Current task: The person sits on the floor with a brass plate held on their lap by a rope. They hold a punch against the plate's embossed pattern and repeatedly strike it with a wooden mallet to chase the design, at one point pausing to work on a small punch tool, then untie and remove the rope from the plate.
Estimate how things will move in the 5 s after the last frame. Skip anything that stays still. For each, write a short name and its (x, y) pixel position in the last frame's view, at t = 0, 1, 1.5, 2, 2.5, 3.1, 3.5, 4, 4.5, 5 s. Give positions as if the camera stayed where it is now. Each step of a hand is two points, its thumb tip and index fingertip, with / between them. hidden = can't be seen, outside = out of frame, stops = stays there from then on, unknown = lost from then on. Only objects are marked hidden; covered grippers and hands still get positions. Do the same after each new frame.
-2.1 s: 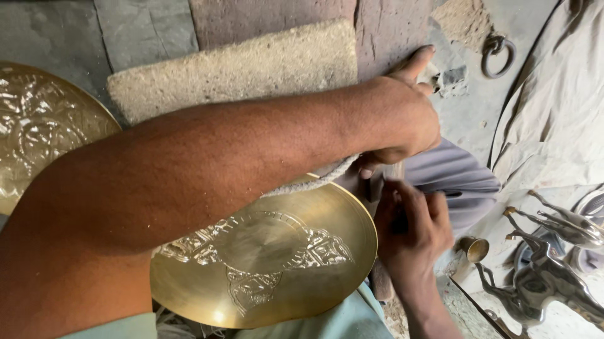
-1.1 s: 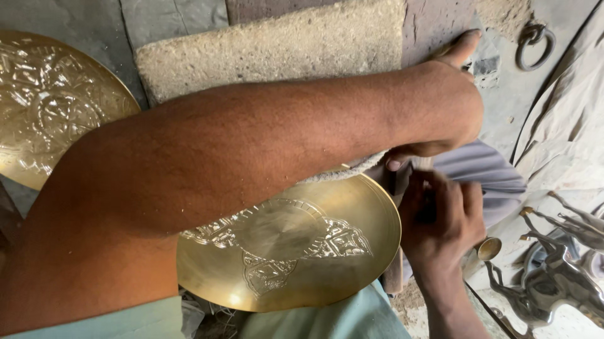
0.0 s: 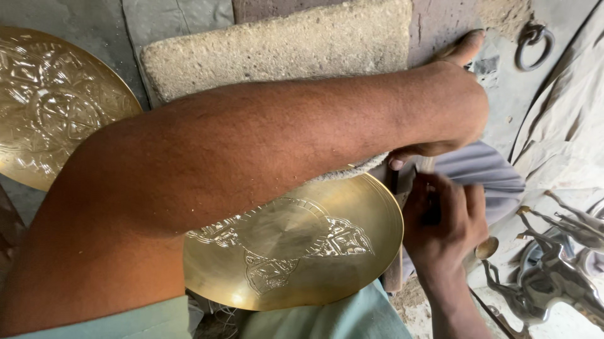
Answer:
large brass plate: (289, 236) (289, 236) (290, 236) (352, 245) (348, 223) (352, 249) (333, 205) (328, 179) (320, 158) (335, 162)
white knotted rope: (347, 171) (347, 171) (347, 171) (347, 171) (283, 22) (328, 112) (283, 75) (284, 123) (302, 109) (302, 109)
small metal punch: (418, 174) (457, 206) (404, 141) (469, 117) (448, 112) (426, 71) (462, 46) (416, 20) (434, 122) (385, 185)
small sharpening stone: (411, 172) (131, 17) hidden hidden hidden hidden hidden hidden hidden hidden
left hand: (390, 155)/(417, 145) (178, 61)/outside (188, 184)/(158, 175) (181, 133)/(99, 77) (288, 66)/(267, 4) (288, 133)/(267, 113) (137, 123)/(125, 98) (150, 166)/(122, 151) (201, 154)/(177, 151) (199, 184)/(176, 169)
right hand: (424, 188)/(424, 184) (442, 203)/(442, 194) (397, 141)/(395, 137) (475, 70)/(489, 57) (446, 79)/(460, 62) (397, 43)/(429, 22) (408, 30)/(421, 33) (348, 53)/(388, 14) (391, 129)/(429, 104) (451, 137)/(443, 131)

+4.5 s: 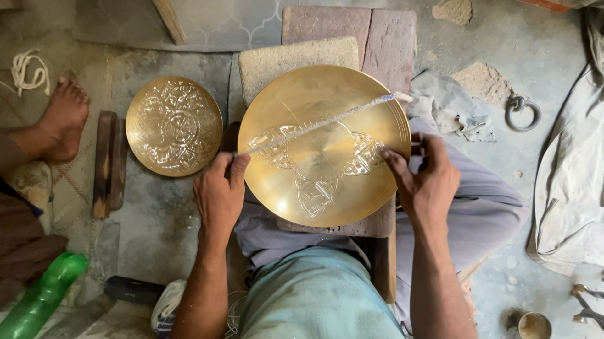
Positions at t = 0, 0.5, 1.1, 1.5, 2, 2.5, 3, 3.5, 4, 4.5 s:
small metal punch: (418, 144) (383, 194) (343, 250) (285, 194) (329, 165) (347, 174) stops
wooden bar mallet: (385, 252) (385, 252) (385, 252) (381, 255) (443, 227) (497, 205) (443, 199) (440, 203) (442, 201) (439, 192)
left hand: (250, 149)/(236, 151) (244, 166)/(233, 153) (326, 259)/(330, 237) (279, 176)/(277, 171) (337, 182)/(336, 161) (347, 192)/(351, 170) (348, 192)/(354, 172) (347, 188)/(353, 172) (346, 190)/(348, 174) (343, 192)/(345, 175)
right hand: (385, 148)/(414, 132) (436, 159)/(431, 156) (391, 262)/(391, 247) (370, 245)/(404, 219) (419, 271)/(443, 249) (436, 225)/(458, 212) (436, 215)/(444, 186) (434, 219)/(440, 188) (438, 216)/(442, 183) (431, 211)/(441, 184)

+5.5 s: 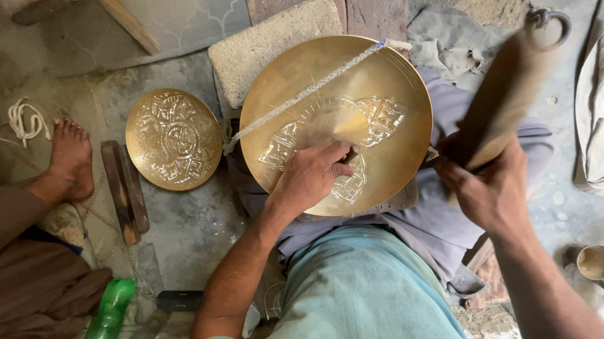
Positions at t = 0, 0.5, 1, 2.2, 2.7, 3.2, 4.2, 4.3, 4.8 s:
small metal punch: (350, 154) (346, 156) (345, 156) (314, 160) (307, 178) (312, 173) (322, 165) (327, 167) (330, 169)
wooden bar mallet: (493, 113) (456, 145) (460, 149) (516, 167) (439, 103) (395, 108) (400, 92) (396, 89) (405, 90)
left hand: (352, 168)/(351, 152) (347, 168)/(348, 154) (347, 170)/(346, 153) (333, 161)/(318, 149) (324, 172)/(311, 174) (333, 171)/(326, 170) (340, 163)/(328, 169) (341, 164)/(328, 167) (348, 167)/(332, 167)
right hand: (448, 167)/(452, 136) (453, 163)/(455, 129) (446, 162)/(446, 132) (482, 197)/(503, 182) (452, 100)/(439, 76) (373, 116)/(346, 94) (395, 84)/(364, 75) (396, 93)/(363, 77) (397, 88)/(373, 82)

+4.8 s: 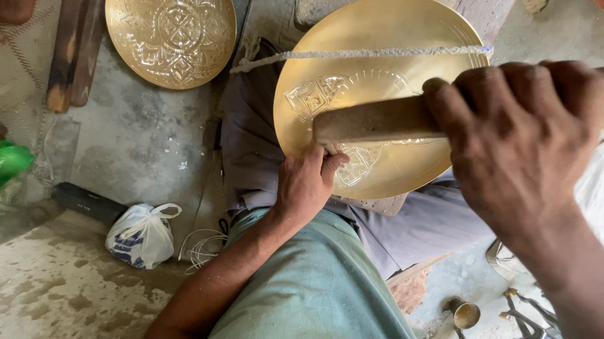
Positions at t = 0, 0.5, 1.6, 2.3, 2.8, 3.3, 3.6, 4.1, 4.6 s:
small metal punch: (330, 149) (332, 144) (329, 150) (334, 154) (372, 153) (370, 157) (352, 135) (374, 158) (375, 168)
wooden bar mallet: (462, 113) (461, 116) (440, 111) (462, 140) (472, 195) (468, 195) (460, 211) (466, 215) (491, 229)
left hand: (347, 156)/(332, 148) (348, 155)/(328, 153) (349, 160)/(334, 149) (347, 161)/(332, 154) (369, 170)/(374, 148) (364, 173)/(368, 155) (356, 154)/(354, 138) (363, 169)/(380, 153) (356, 167)/(378, 164)
right hand: (455, 106)/(441, 89) (463, 112)/(450, 80) (468, 133)/(462, 94) (475, 138)/(460, 126) (461, 217)/(484, 190) (464, 210)/(478, 181) (457, 226)/(469, 196) (442, 224)/(468, 217) (428, 225)/(453, 217)

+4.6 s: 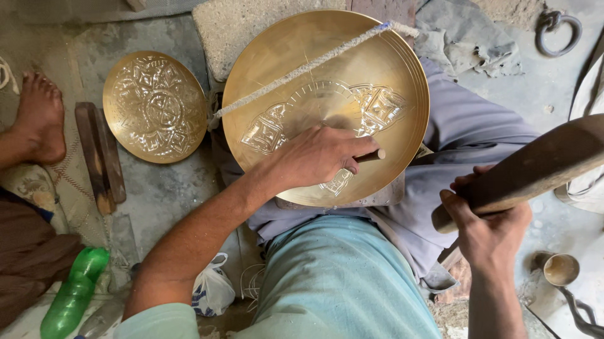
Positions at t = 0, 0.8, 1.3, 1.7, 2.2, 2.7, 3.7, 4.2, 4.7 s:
small metal punch: (371, 156) (365, 155) (359, 156) (361, 154) (359, 153) (357, 151) (358, 149) (353, 152) (357, 146)
wooden bar mallet: (524, 172) (512, 161) (469, 182) (512, 148) (473, 174) (472, 172) (485, 150) (468, 150) (470, 144)
left hand: (353, 162)/(371, 152) (351, 165)/(367, 150) (353, 164)/(363, 148) (353, 166)/(363, 147) (354, 168)/(362, 146) (354, 168)/(358, 147) (357, 167)/(358, 144) stops
right hand: (452, 192)/(476, 173) (449, 192)/(465, 167) (464, 183)/(477, 157) (449, 183)/(475, 156) (459, 179)/(471, 151) (466, 178)/(468, 147) (475, 165)/(478, 136) (481, 164)/(483, 134) (481, 151)/(485, 127)

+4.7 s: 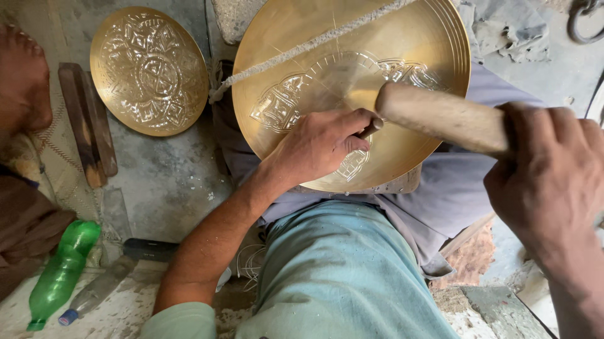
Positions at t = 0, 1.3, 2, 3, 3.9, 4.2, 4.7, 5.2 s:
small metal punch: (371, 128) (361, 127) (355, 124) (356, 125) (352, 127) (351, 120) stops
wooden bar mallet: (495, 132) (505, 119) (494, 107) (489, 109) (491, 103) (494, 98) (482, 97) (497, 86)
left hand: (369, 147)/(374, 122) (364, 144)/(360, 127) (359, 140)/(357, 121) (363, 138)/(353, 123) (364, 136)/(352, 121) (360, 133)/(349, 120) stops
right hand: (506, 140)/(516, 114) (499, 130)/(515, 88) (497, 125)/(519, 90) (503, 108)/(502, 87) (506, 109)/(506, 77) (515, 105)/(510, 73) (492, 101)/(494, 60) (495, 112)/(493, 50)

